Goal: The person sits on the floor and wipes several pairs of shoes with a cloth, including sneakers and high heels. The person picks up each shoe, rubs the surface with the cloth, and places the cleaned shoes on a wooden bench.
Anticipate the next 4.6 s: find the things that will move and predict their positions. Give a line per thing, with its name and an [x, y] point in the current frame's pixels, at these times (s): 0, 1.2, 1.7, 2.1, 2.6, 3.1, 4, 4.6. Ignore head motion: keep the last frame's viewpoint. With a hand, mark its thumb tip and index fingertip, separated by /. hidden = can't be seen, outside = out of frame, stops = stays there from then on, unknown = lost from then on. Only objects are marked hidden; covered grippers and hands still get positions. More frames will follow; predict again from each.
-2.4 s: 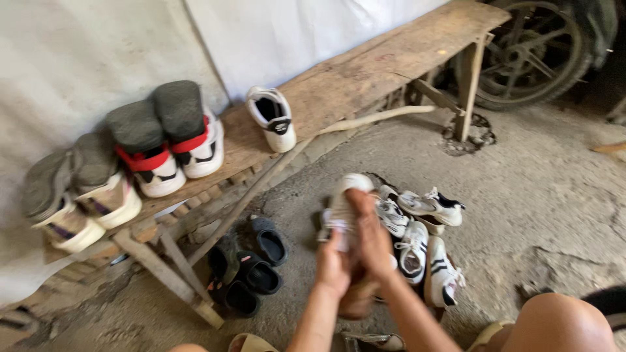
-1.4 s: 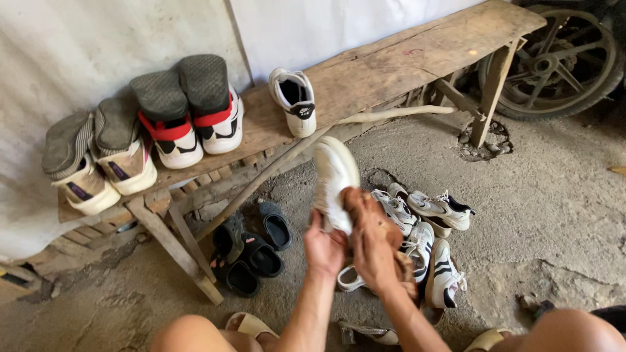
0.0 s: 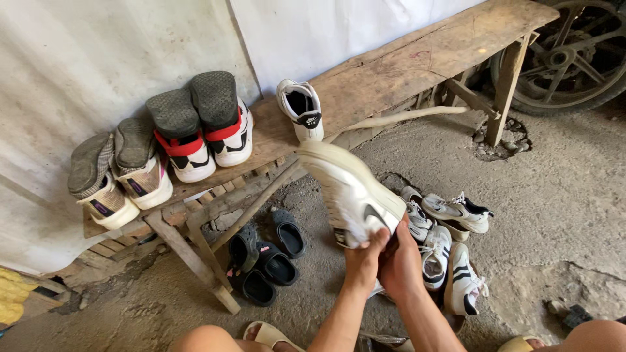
white Nike sneaker with black swoosh: [352, 196] [326, 204] [328, 202] [332, 203] [313, 201] [346, 207] [360, 206] [356, 236]
brown cloth: [389, 249] [381, 230] [379, 224] [381, 217] [357, 221] [372, 211] [375, 211] [367, 275]
left hand: [375, 230]/[367, 207] [314, 215]/[344, 206] [310, 213]/[339, 212] [323, 214]/[357, 217] [309, 214]/[342, 211] [327, 220]/[354, 211] [345, 224]/[368, 212] [334, 218]/[364, 210]
right hand: [404, 221]/[388, 208] [374, 233]/[368, 228] [368, 238]/[363, 234] [374, 235]/[373, 220] [357, 241]/[360, 221] [373, 234]/[376, 211] [371, 239]/[369, 215] [366, 231]/[358, 214]

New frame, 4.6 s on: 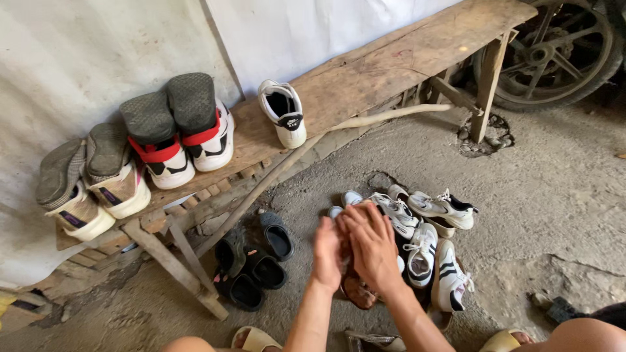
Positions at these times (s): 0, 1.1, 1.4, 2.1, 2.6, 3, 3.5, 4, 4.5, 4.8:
white Nike sneaker with black swoosh: [344, 240] [345, 207] [342, 211] [352, 216] [351, 217] [353, 218] [346, 213] [347, 209] [348, 214] [358, 221]
brown cloth: [356, 279] [363, 217] [371, 230] [363, 269] [370, 261] [379, 277] [352, 263] [355, 241] [351, 273] [390, 266]
left hand: [322, 222]/[353, 213] [336, 220]/[347, 220] [318, 219]/[337, 210] [319, 221]/[333, 213] [327, 223]/[341, 214] [314, 220]/[332, 209] [298, 221]/[315, 212] [297, 220]/[312, 212] [305, 217]/[322, 208] [326, 220]/[343, 214]
right hand: [355, 234]/[346, 216] [354, 249]/[360, 219] [355, 253]/[363, 222] [372, 237]/[375, 235] [374, 230]/[373, 235] [393, 228]/[387, 232] [353, 238]/[356, 238] [351, 239]/[355, 235] [359, 243]/[364, 238] [396, 222]/[392, 223]

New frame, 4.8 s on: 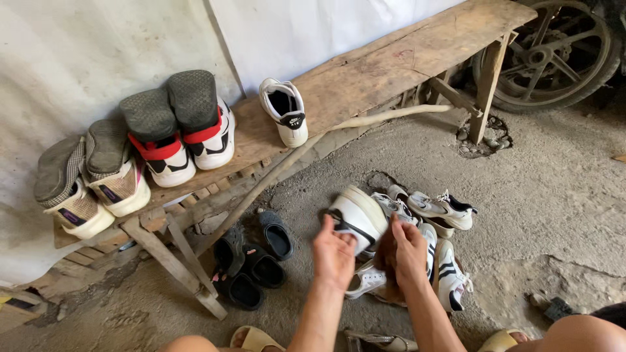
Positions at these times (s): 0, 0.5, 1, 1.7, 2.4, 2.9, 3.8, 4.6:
white Nike sneaker with black swoosh: [357, 221] [356, 236] [354, 233] [357, 244] [373, 223] [377, 224] [358, 230] [347, 231]
brown cloth: [387, 266] [381, 274] [392, 302] [386, 301] [382, 291] [403, 265] [405, 257] [401, 233]
left hand: [325, 219]/[342, 214] [331, 231]/[346, 226] [326, 227]/[341, 221] [371, 243]/[378, 238] [322, 220]/[335, 215] [365, 239]/[372, 230] [359, 234]/[365, 228] [352, 233]/[359, 231]
right hand: [394, 223]/[389, 224] [389, 241]/[390, 244] [380, 238]/[384, 240] [386, 221]/[389, 221] [411, 240]/[395, 237] [442, 218]/[421, 215] [411, 213]/[415, 210] [395, 220]/[396, 213]

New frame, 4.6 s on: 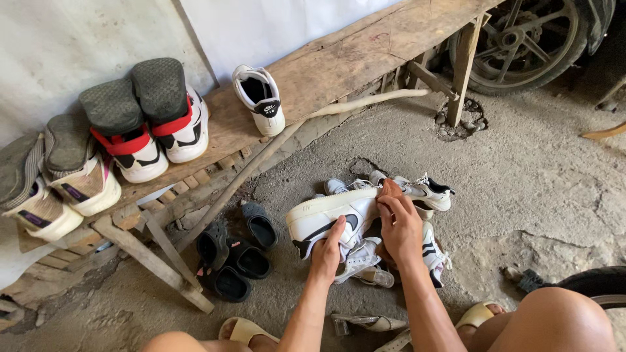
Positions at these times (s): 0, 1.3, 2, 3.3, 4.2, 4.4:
white Nike sneaker with black swoosh: [335, 221] [334, 223] [336, 220] [337, 221] [343, 210] [341, 209]
brown cloth: [387, 220] [371, 240] [383, 249] [358, 215] [388, 243] [381, 238]
left hand: [339, 223]/[347, 220] [346, 224]/[353, 226] [342, 222]/[351, 218] [317, 216]/[328, 210] [308, 215]/[323, 204] [311, 214]/[325, 204]
right hand: [381, 208]/[382, 201] [372, 207]/[369, 202] [386, 198]/[386, 195] [376, 216]/[369, 206] [402, 212]/[401, 206] [382, 216]/[384, 207]

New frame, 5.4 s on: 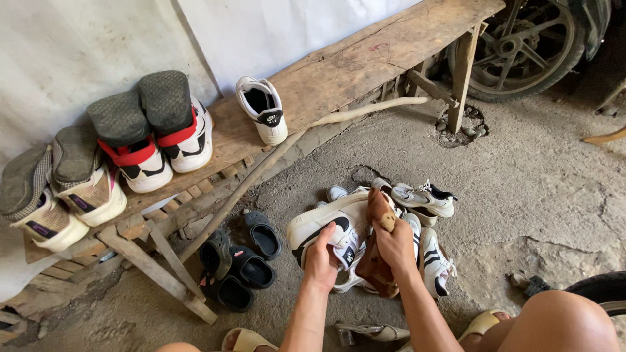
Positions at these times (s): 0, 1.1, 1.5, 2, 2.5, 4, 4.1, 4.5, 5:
white Nike sneaker with black swoosh: [333, 227] [330, 211] [320, 214] [323, 220] [323, 219] [324, 208] stops
brown cloth: [378, 246] [345, 248] [339, 236] [364, 233] [340, 244] [356, 256] [352, 259] [357, 251] [349, 258]
left hand: [330, 224]/[340, 222] [304, 221]/[319, 217] [309, 218]/[325, 212] [324, 218]/[336, 218] [315, 218]/[331, 219] [295, 222]/[311, 208] [293, 222]/[310, 207] stops
right hand: [377, 222]/[376, 224] [357, 245]/[343, 221] [352, 246]/[337, 223] [367, 234]/[360, 217] [349, 256]/[336, 239] [348, 236]/[345, 233] [343, 238]/[341, 236] [352, 228]/[349, 223] [343, 237]/[339, 233]

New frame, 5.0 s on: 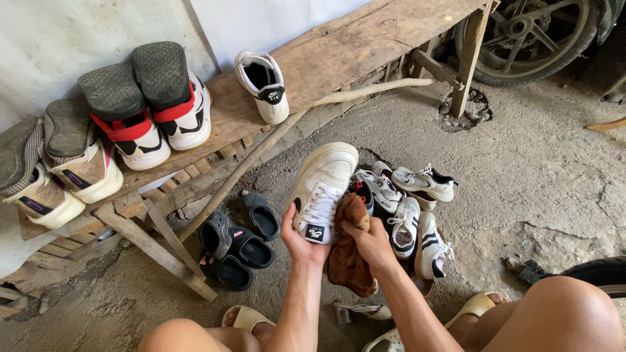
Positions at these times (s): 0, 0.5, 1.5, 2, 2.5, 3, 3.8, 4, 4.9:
white Nike sneaker with black swoosh: [323, 191] [336, 194] [324, 194] [350, 203] [341, 212] [328, 212] [316, 209] [321, 212] [325, 211]
brown cloth: [350, 244] [358, 241] [350, 269] [375, 239] [377, 239] [368, 228] [366, 214] [357, 220] [360, 231]
left hand: [291, 205]/[307, 190] [303, 205]/[317, 191] [292, 204]/[304, 192] [332, 208]/[340, 199] [352, 220]/[356, 217] [344, 225]/[348, 222] [326, 209]/[346, 206] [335, 215]/[350, 209] [333, 214]/[345, 215]
right hand: [344, 223]/[341, 219] [351, 216]/[350, 208] [335, 244]/[333, 236] [371, 212]/[371, 205] [383, 193]/[383, 191] [373, 219]/[364, 202] [344, 233]/[328, 207] [353, 229]/[339, 198] [367, 219]/[355, 192]

